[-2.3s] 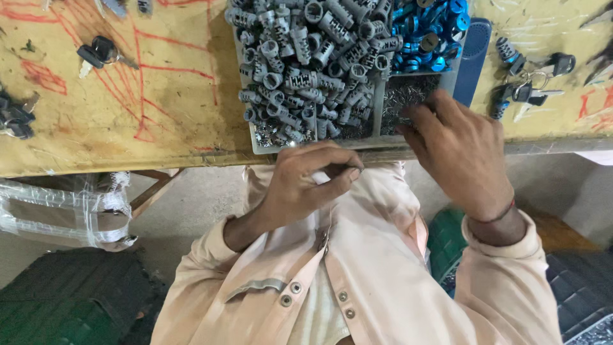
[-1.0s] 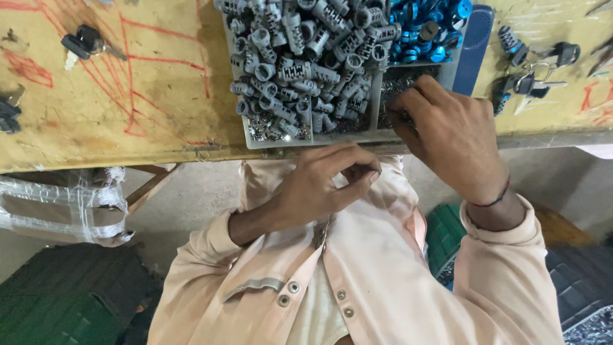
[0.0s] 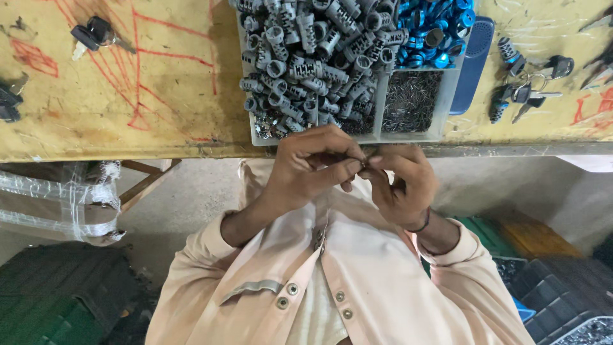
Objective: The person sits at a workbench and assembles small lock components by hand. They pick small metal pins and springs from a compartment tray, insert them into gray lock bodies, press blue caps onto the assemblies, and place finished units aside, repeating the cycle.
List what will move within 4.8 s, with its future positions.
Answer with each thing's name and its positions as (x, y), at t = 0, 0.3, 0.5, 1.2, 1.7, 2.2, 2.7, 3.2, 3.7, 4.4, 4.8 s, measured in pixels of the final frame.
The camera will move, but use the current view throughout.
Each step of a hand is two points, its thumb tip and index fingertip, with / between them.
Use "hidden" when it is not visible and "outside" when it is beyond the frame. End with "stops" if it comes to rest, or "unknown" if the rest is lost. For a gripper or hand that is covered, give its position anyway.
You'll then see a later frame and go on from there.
gray lock body: hidden hidden hidden hidden (386, 138) (383, 132) (374, 152) (367, 147) (359, 149) (354, 152) (363, 157)
left hand: (352, 166)/(358, 158) (351, 173)/(357, 165) (349, 174)/(355, 167) (362, 208)/(365, 199) (373, 162)/(380, 152) (354, 146)/(360, 145) (361, 152)/(356, 151) (359, 153)/(352, 151) (349, 148)/(349, 145) (356, 163)/(358, 138) (354, 172)/(364, 158)
right hand: (369, 161)/(381, 156) (361, 177)/(364, 167) (360, 180)/(366, 172) (366, 140)/(348, 118) (396, 134)/(401, 122) (380, 145)/(390, 130) (374, 150)/(382, 133) (375, 142)/(373, 133) (369, 154)/(372, 144) (354, 160)/(363, 139) (455, 45)/(461, 40)

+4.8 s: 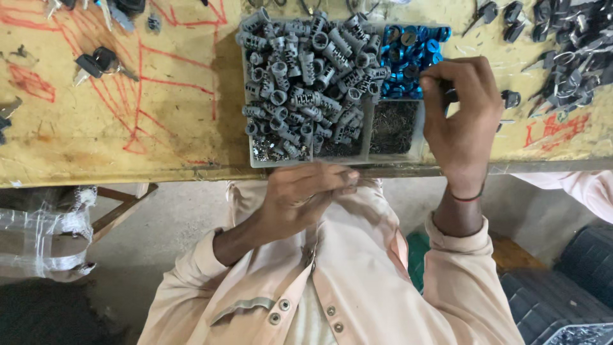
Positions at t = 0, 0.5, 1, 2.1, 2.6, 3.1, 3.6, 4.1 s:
bunch of black keys with lock cylinders: (476, 118) (476, 118) (476, 118) (476, 118) (511, 145) (493, 136) (477, 127) (463, 120)
black-headed keys on a ring: (511, 99) (511, 99) (511, 99) (511, 99) (511, 99) (511, 99) (511, 99) (486, 107)
gray lock body: (351, 177) (356, 171) (355, 168) (350, 188) (365, 186) hidden hidden hidden
blue lock cap: hidden hidden (431, 102) (356, 187) (371, 184) (369, 186) hidden hidden
left hand: (343, 192)/(352, 179) (342, 186)/(354, 177) (337, 185)/(353, 173) (357, 191)/(361, 173) (370, 192)/(374, 169) (350, 189)/(362, 172) (377, 214)/(374, 158) (326, 176)/(332, 155)
right hand: (426, 80)/(431, 76) (413, 79)/(417, 73) (425, 102)/(422, 95) (486, 125)/(502, 122) (510, 129)/(522, 124) (389, 194)/(376, 153) (433, 173)/(456, 125) (497, 100)/(505, 100)

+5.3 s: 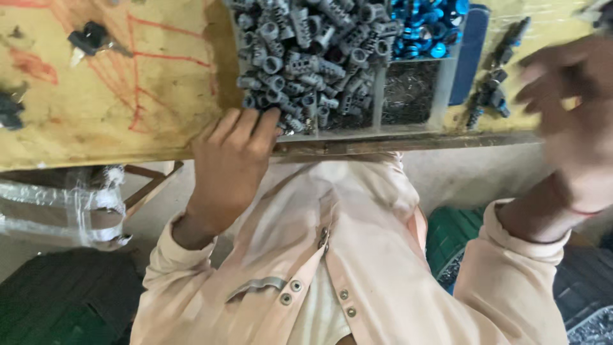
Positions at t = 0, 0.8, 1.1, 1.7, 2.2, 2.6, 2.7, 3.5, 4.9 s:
left hand: (274, 135)/(274, 114) (278, 137)/(271, 130) (320, 150)/(320, 140) (344, 147)/(347, 132) (321, 143)/(320, 133) (328, 150)/(327, 138) (330, 148)/(329, 136) (351, 150)/(351, 132) (350, 138)/(350, 131)
right hand: (519, 82)/(510, 76) (374, 136)/(375, 122) (375, 129)/(380, 107) (376, 137)/(370, 120) (375, 130)/(361, 122) (379, 137)/(362, 123) (371, 141)/(365, 129) (371, 133)/(366, 135) (398, 109)/(398, 102)

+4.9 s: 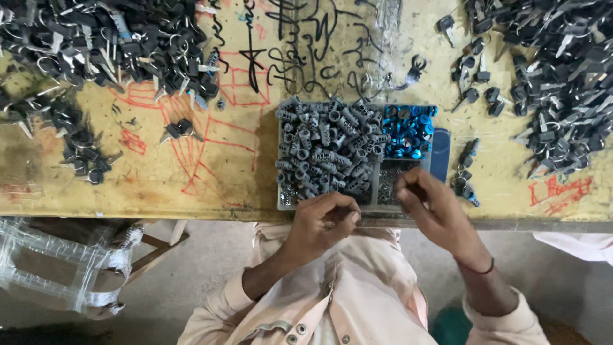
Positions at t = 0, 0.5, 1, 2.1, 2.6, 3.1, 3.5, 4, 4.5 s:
gray lock body: hidden hidden hidden (365, 220) (366, 215) (370, 236) (373, 236) (369, 240) (372, 242)
left hand: (354, 216)/(354, 211) (357, 208)/(363, 204) (355, 239)/(361, 236) (355, 225)/(351, 224) (365, 236)/(361, 213) (364, 241)/(367, 230) (367, 241)/(370, 230) (364, 245)/(368, 234) (367, 247)/(370, 240)
right hand: (392, 195)/(392, 190) (374, 208)/(374, 207) (370, 233)/(368, 229) (375, 218)/(368, 209) (368, 226)/(363, 205) (429, 136)/(435, 130) (429, 133)/(435, 128) (440, 128)/(445, 124) (445, 123)/(449, 117)

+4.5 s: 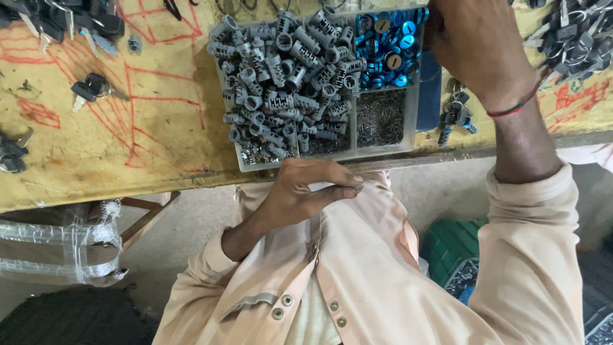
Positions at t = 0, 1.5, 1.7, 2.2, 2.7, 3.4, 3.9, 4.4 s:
bunch of black keys with lock cylinders: (456, 109) (456, 109) (456, 109) (456, 109) (456, 109) (467, 122) (394, 163) hidden
blue lock cap: hidden (349, 163) (346, 175) (359, 179) (357, 180) (367, 178) hidden hidden
left hand: (352, 194)/(354, 187) (340, 178)/(341, 172) (341, 178)/(348, 148) (356, 189)/(364, 167) (354, 190)/(358, 168) (365, 187)/(362, 169) (364, 210)/(362, 196) (273, 169)/(265, 159)
right hand: (438, 30)/(443, 21) (355, 162)/(361, 152) (356, 173)/(356, 149) (464, 109)/(470, 99) (499, 88)/(514, 72) (463, 164)/(461, 167) (384, 217)/(361, 180) (483, 41)/(461, 30)

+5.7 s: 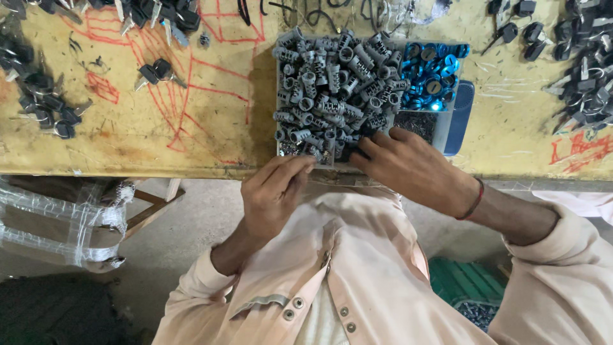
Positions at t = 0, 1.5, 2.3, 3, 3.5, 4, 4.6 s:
left hand: (306, 169)/(308, 157) (355, 179)/(360, 164) (355, 198)/(359, 199) (354, 193)/(353, 186) (363, 194)/(362, 186) (366, 183)/(366, 177) (360, 188)/(360, 179)
right hand: (376, 170)/(367, 161) (371, 171)/(373, 166) (370, 202)/(379, 178) (421, 145)/(427, 139) (437, 146)/(437, 143) (373, 188)/(380, 181) (371, 190)/(377, 183)

